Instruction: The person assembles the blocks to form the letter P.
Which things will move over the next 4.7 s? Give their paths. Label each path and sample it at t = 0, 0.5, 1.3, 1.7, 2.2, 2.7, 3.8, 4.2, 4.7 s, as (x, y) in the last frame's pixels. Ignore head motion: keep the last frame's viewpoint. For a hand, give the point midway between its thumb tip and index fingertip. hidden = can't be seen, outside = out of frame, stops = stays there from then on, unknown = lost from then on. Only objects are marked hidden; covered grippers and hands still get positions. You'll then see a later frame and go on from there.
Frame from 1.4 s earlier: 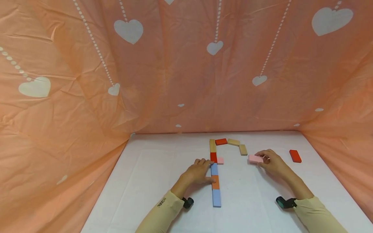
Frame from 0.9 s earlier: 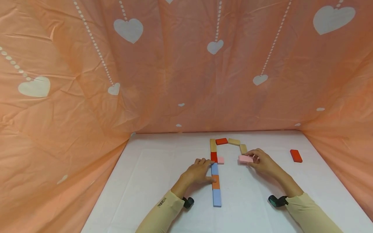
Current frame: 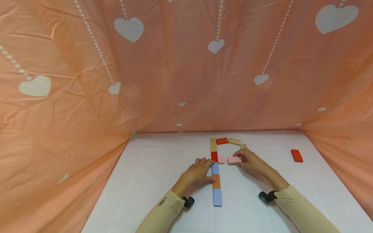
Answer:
right hand: (233, 161) (230, 160) (229, 160) (229, 161) (230, 160) (241, 160) (275, 152) (287, 150) (295, 153)

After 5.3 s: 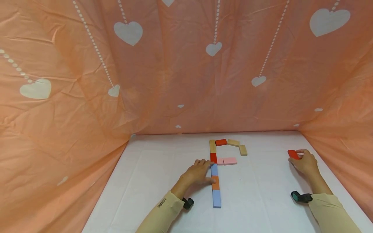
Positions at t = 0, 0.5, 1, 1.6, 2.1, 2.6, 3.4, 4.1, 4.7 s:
red rectangular block: (294, 155) (292, 156) (281, 154) (266, 154) (255, 157) (248, 158) (243, 159) stops
right hand: (294, 156) (292, 158) (280, 155) (263, 156) (253, 159) (246, 160) (241, 160) stops

